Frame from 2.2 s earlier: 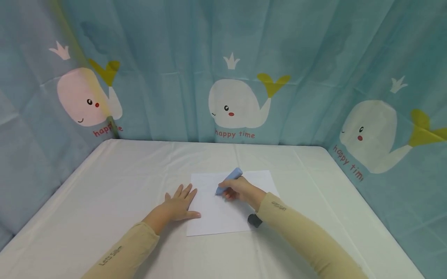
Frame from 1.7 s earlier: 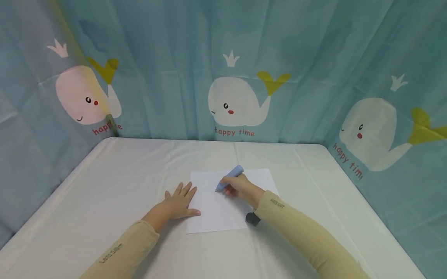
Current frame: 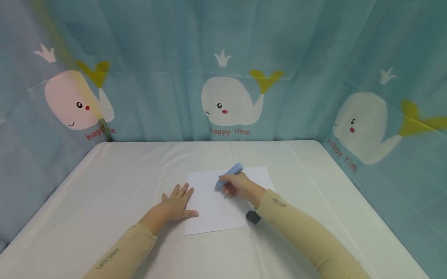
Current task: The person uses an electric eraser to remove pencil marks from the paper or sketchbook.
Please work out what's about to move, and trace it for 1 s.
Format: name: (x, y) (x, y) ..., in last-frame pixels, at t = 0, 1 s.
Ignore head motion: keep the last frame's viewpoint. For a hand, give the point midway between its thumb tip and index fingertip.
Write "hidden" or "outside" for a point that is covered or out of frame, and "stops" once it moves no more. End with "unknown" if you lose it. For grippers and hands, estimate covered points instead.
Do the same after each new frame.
light blue electric eraser: (229, 176) (299, 191)
right hand: (218, 179) (298, 193)

